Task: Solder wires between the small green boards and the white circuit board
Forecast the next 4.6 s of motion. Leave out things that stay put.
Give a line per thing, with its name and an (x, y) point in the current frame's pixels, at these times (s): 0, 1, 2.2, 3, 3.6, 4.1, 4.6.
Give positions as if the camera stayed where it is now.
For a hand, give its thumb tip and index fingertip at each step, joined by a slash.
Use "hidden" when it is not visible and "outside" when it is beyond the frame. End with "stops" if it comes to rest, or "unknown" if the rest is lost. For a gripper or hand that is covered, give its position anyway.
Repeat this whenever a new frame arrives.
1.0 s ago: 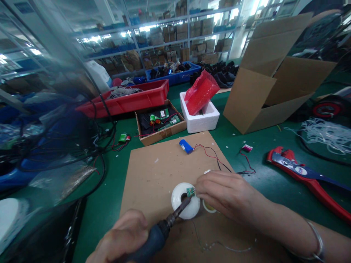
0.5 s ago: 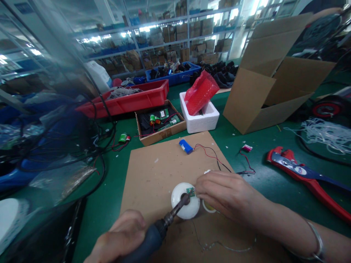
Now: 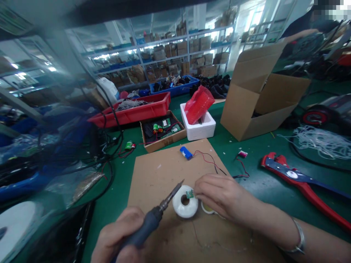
soldering iron: (152, 219) outside hidden hidden hidden hidden hidden
small green board: (190, 194) (187, 180) (187, 180) (187, 180) hidden hidden hidden
black heat-shrink sleeve: hidden hidden hidden (161, 124) (208, 174) (204, 172) (207, 174)
left hand: (139, 237)/(147, 214) outside (122, 184)/(118, 179) (159, 124)/(158, 125) (205, 183)/(212, 171) (202, 180)/(207, 170) (203, 180)/(209, 168)
right hand: (197, 195)/(195, 199) (211, 173)/(205, 174) (208, 179)/(201, 171) (210, 174)/(204, 162) (207, 182)/(204, 167) (209, 174)/(202, 166) (217, 174)/(210, 172)

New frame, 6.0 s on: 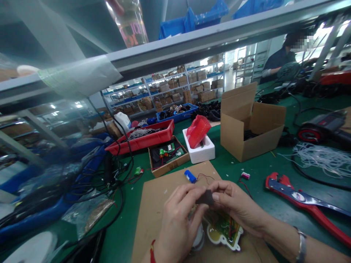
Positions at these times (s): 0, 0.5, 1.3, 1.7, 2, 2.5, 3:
small green board: hidden hidden hidden (192, 209) (191, 196) hidden hidden
black heat-shrink sleeve: (205, 197) (207, 199) (208, 203) (179, 195) (180, 198) (191, 204) (197, 198)
left hand: (203, 204)/(207, 192) (203, 206)/(208, 194) (203, 206)/(210, 200) (181, 199)/(186, 193) (183, 201)/(186, 197) (193, 209)/(198, 203) (201, 205)/(202, 197)
right hand: (210, 196)/(208, 193) (209, 204)/(210, 194) (207, 203)/(206, 194) (203, 214)/(201, 207) (202, 206)/(201, 202) (204, 207)/(203, 207) (206, 207)/(200, 194)

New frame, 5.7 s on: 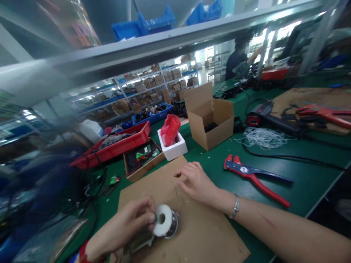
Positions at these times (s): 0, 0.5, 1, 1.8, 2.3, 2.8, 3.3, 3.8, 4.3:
white-cased circuit board with wires: (137, 242) (144, 242) (150, 243) (146, 248) (141, 257) (146, 255) hidden hidden hidden
small green board: (156, 218) (160, 217) (163, 217) (160, 214) (159, 215) (159, 209) (163, 226) stops
black plastic housing: (239, 126) (239, 126) (239, 126) (239, 126) (239, 126) (239, 126) (239, 126) (240, 124) (265, 116)
right hand: (180, 181)/(177, 178) (181, 176)/(178, 174) (242, 122)/(241, 120) (184, 212)/(173, 215) (201, 216)/(195, 220) (234, 164)/(230, 162) (238, 129)/(239, 123) (240, 126)/(240, 120) (282, 121)/(278, 120)

